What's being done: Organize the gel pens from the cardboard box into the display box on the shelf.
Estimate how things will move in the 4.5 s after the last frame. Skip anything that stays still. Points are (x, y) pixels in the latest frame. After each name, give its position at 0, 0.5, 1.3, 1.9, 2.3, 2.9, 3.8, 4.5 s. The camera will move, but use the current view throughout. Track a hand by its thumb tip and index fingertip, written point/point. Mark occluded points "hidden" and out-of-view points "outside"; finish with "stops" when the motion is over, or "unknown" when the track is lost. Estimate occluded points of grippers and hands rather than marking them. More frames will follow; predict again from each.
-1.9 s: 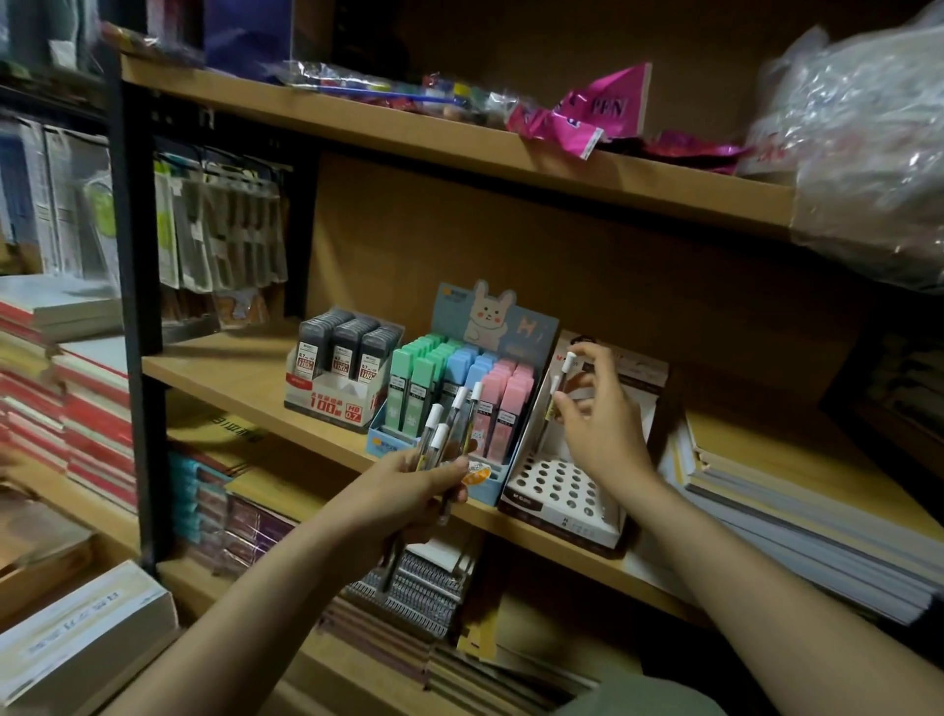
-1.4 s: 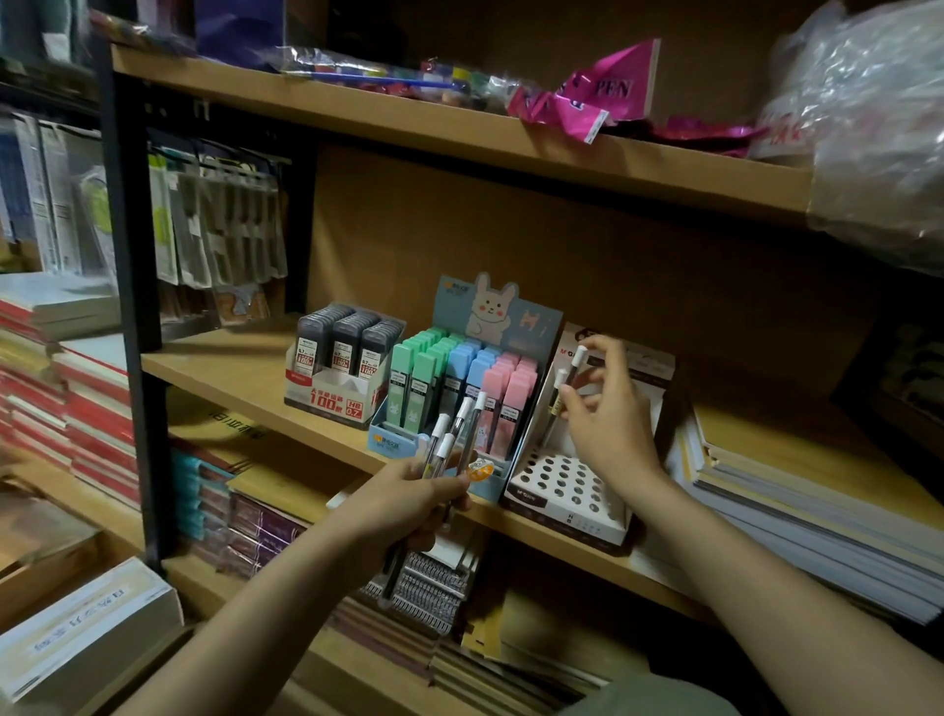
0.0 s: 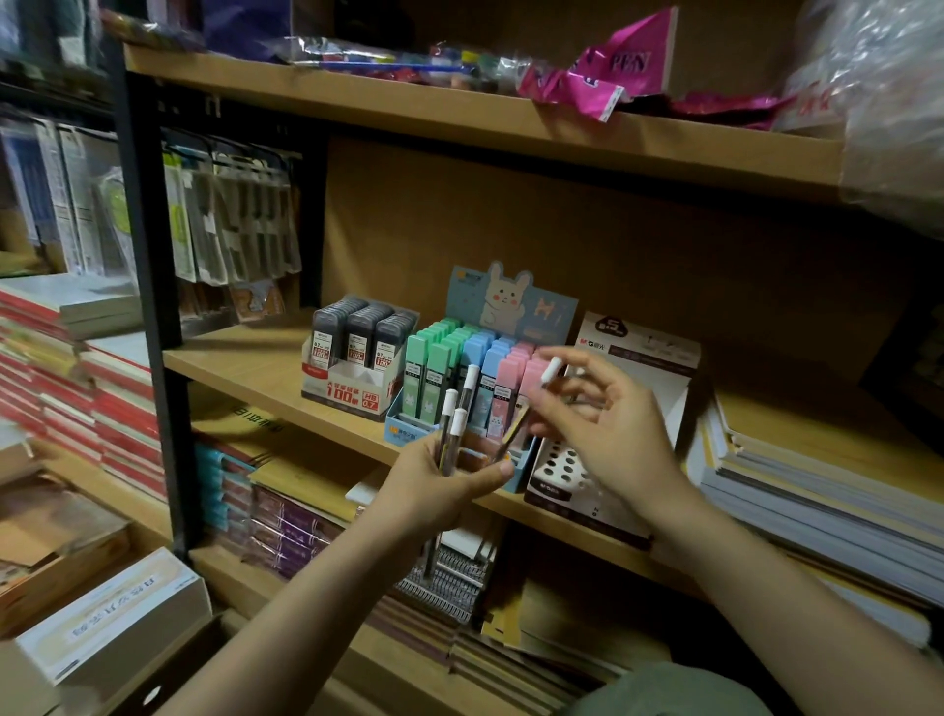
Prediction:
bunch of gel pens: (445, 458) (450, 457) (459, 462) (467, 466) (446, 473) (470, 462) (497, 455) hidden
white-capped gel pen: (524, 413) (582, 391) (566, 410) hidden hidden hidden hidden hidden
white-capped gel pen: hidden (469, 422) (487, 433) (503, 426) (587, 398) (576, 399) hidden hidden
white-capped gel pen: hidden hidden hidden hidden hidden hidden (516, 443) (616, 389)
left hand: (510, 464)/(496, 464) (480, 442)/(507, 440) (492, 448)/(499, 462) (507, 451)/(529, 456) (484, 450)/(486, 462) (494, 461)/(512, 439) (518, 462)/(535, 449) (534, 478)/(559, 474)
right hand: (536, 392)/(543, 348) (590, 372)/(583, 334) (574, 382)/(575, 370) (507, 413)/(515, 368) (592, 379)/(604, 336) (580, 387)/(589, 348) (536, 412)/(543, 366) (618, 360)/(630, 338)

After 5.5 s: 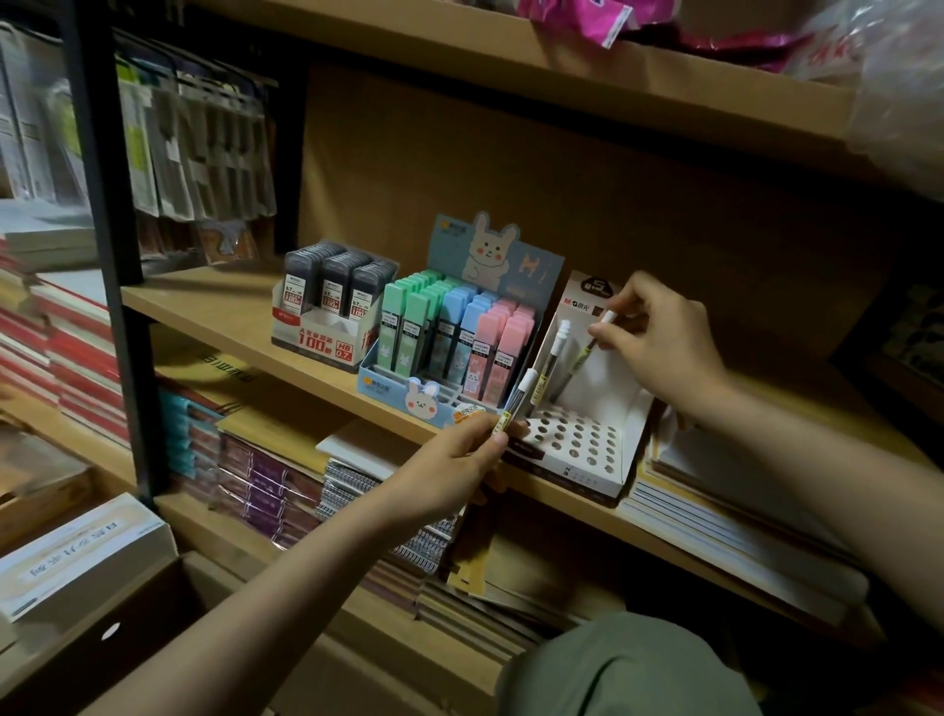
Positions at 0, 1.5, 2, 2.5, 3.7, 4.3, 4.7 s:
white-capped gel pen: (581, 359) (562, 370) (562, 370) hidden hidden hidden hidden
white-capped gel pen: (504, 419) (601, 349) (574, 359) (566, 367) hidden hidden hidden
left hand: (502, 433)/(525, 430) (538, 494)/(547, 427) (530, 497)/(544, 426) (524, 500)/(541, 428) outside outside outside
right hand: (590, 324)/(605, 310) (615, 318)/(624, 285) (584, 332)/(597, 313) (577, 342)/(583, 327) outside outside outside

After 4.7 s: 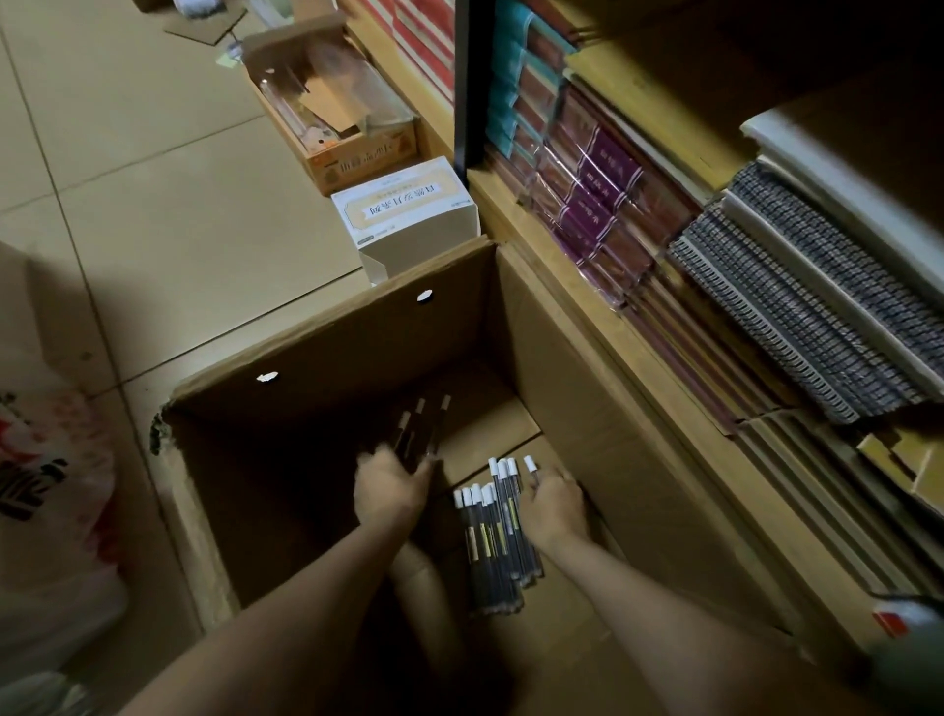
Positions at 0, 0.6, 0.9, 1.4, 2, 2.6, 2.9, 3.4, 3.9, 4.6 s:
bunch of gel pens: (413, 440) (447, 453) (533, 377) hidden hidden hidden hidden hidden hidden hidden
white-capped gel pen: hidden (545, 466) (670, 365) hidden hidden hidden hidden hidden hidden hidden
left hand: (429, 455)/(397, 454) (449, 469)/(440, 462) (542, 374)/(557, 414) unknown
right hand: (528, 480)/(533, 478) (529, 467)/(533, 479) (595, 378)/(597, 376) unknown

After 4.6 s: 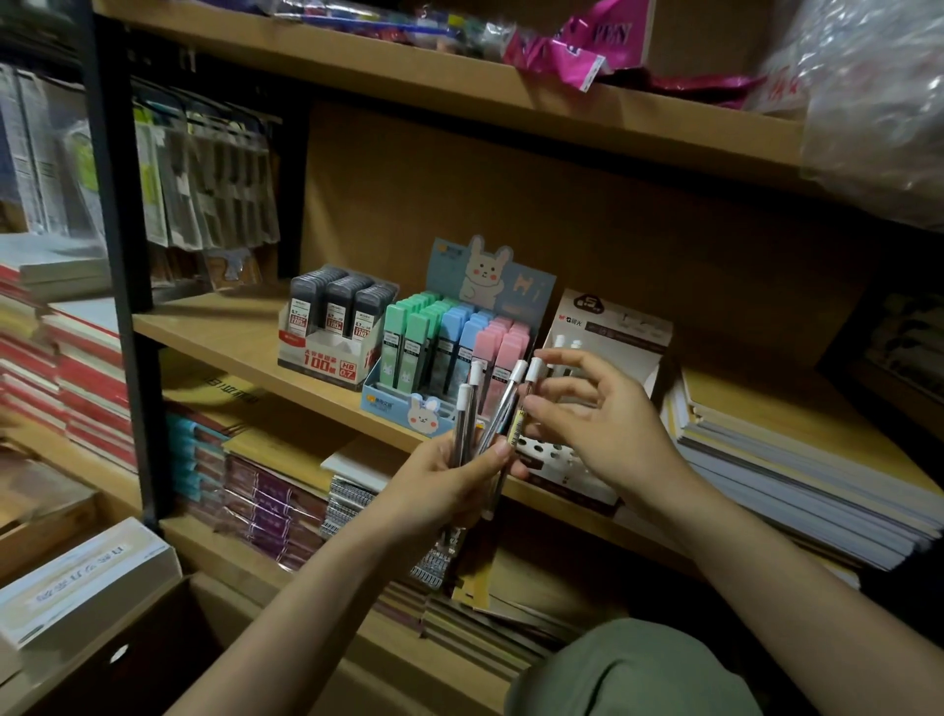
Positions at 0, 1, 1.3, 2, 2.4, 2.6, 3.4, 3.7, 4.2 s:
bunch of gel pens: (469, 431) (463, 438) (463, 438) (492, 442) (509, 448) (478, 444) (481, 453) (485, 451) (489, 448)
white-capped gel pen: (515, 428) (566, 382) (558, 393) stops
white-capped gel pen: hidden hidden hidden (522, 412) (545, 421) (622, 358) (591, 374) (589, 372) (577, 388)
left hand: (511, 447)/(522, 467) (476, 435)/(492, 437) (487, 442)/(489, 458) (518, 448)/(520, 438) (530, 463)/(534, 452) (498, 448)/(510, 448) (497, 462)/(512, 464) (503, 455)/(520, 446) (507, 459)/(521, 447)
right hand: (529, 396)/(535, 354) (574, 362)/(581, 332) (565, 375)/(570, 344) (522, 387)/(548, 354) (545, 404)/(571, 372) (633, 327)/(661, 293) (598, 346)/(615, 326) (592, 348)/(603, 326) (586, 365)/(588, 351)

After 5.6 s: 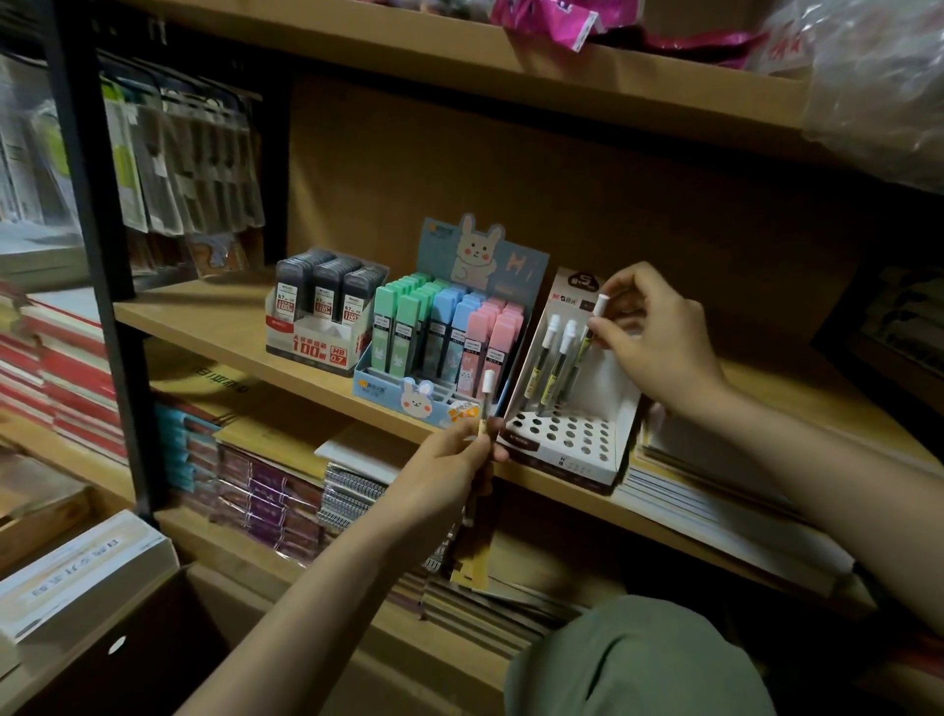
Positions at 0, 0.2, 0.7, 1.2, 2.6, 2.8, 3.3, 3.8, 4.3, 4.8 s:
white-capped gel pen: (581, 350) (579, 354) (575, 362) (573, 368) hidden hidden hidden hidden hidden hidden
white-capped gel pen: (479, 435) (468, 422) (490, 426) (501, 418) (581, 361) (573, 372) hidden hidden hidden hidden
left hand: (487, 435)/(512, 431) (476, 422)/(499, 414) (495, 442)/(513, 435) (503, 440)/(504, 419) (549, 498)/(547, 428) (539, 503)/(545, 431) (499, 514)/(507, 465) outside outside outside
right hand: (589, 319)/(600, 290) (586, 325)/(599, 297) (580, 338)/(587, 318) (586, 334)/(589, 312) (592, 333)/(598, 309) (583, 346)/(589, 332) (544, 382)/(560, 355) outside outside outside

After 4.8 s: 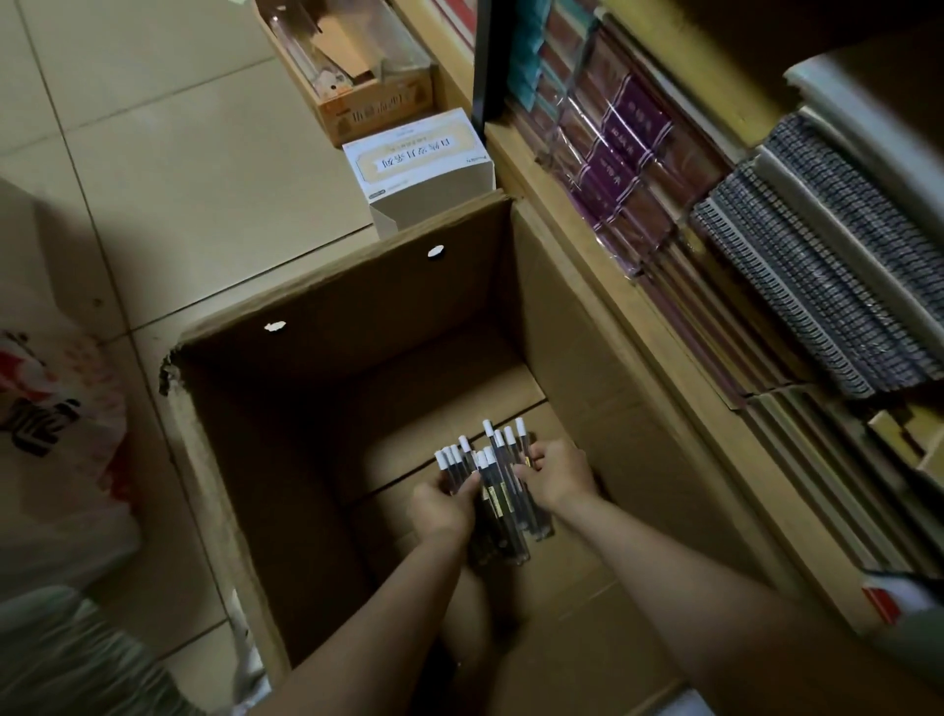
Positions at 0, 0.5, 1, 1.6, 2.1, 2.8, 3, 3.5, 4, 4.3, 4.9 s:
bunch of gel pens: (457, 487) (506, 374) hidden hidden hidden hidden hidden hidden hidden hidden hidden
white-capped gel pen: (528, 461) (647, 394) hidden hidden hidden hidden hidden hidden hidden hidden hidden
left hand: (476, 473)/(463, 474) (543, 319)/(562, 335) unknown
right hand: (515, 464)/(516, 464) (583, 358)/(594, 355) unknown

